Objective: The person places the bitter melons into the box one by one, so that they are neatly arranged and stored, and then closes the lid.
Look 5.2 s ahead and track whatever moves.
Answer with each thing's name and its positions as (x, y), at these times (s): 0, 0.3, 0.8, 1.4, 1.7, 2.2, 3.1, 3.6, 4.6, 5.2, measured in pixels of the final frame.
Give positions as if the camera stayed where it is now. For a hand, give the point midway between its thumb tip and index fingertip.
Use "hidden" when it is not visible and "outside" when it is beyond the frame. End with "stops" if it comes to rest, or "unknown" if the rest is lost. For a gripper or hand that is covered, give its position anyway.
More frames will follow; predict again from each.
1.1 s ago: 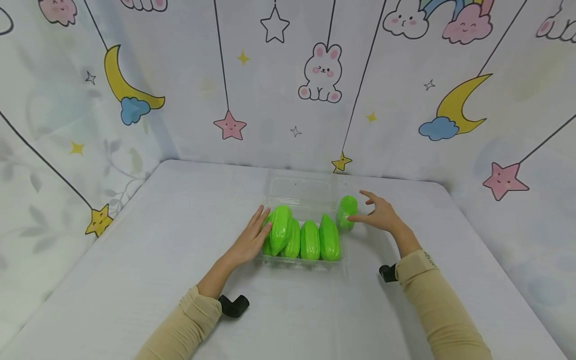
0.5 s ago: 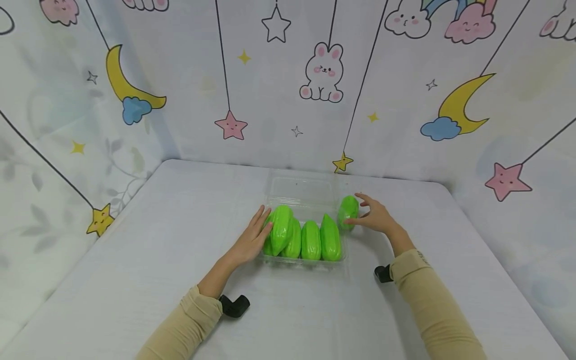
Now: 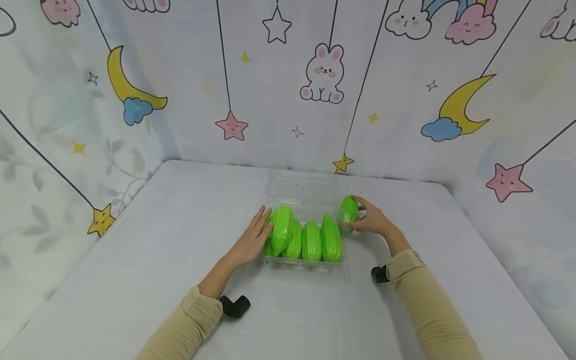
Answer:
green bitter melon: (348, 212) (348, 212) (352, 212) (361, 209) (365, 210) (361, 214) (342, 222) (329, 228) (323, 230) (323, 230)
right hand: (350, 211) (350, 211) (354, 212) (364, 209) (367, 210) (363, 213) (343, 221) (329, 226) (324, 229) (336, 212)

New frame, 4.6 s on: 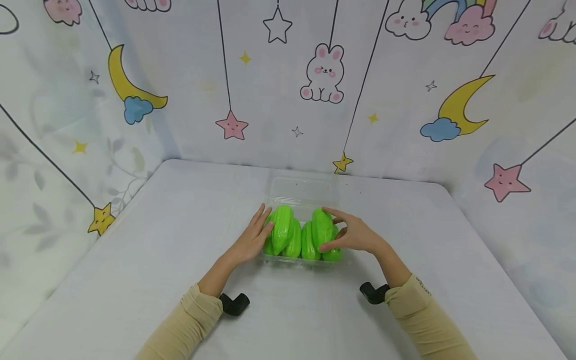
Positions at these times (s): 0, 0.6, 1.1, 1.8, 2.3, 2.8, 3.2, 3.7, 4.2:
clear plastic box lid: (303, 190) (303, 190) (303, 190) (303, 190) (306, 186) (307, 168) (307, 169) (306, 196) (304, 221)
left hand: (272, 214) (265, 202) (268, 182) (269, 188) (269, 183) (269, 181) (267, 185) (263, 199) (260, 210)
right hand: (323, 228) (336, 211) (346, 192) (346, 199) (345, 195) (348, 194) (349, 197) (353, 208) (351, 217)

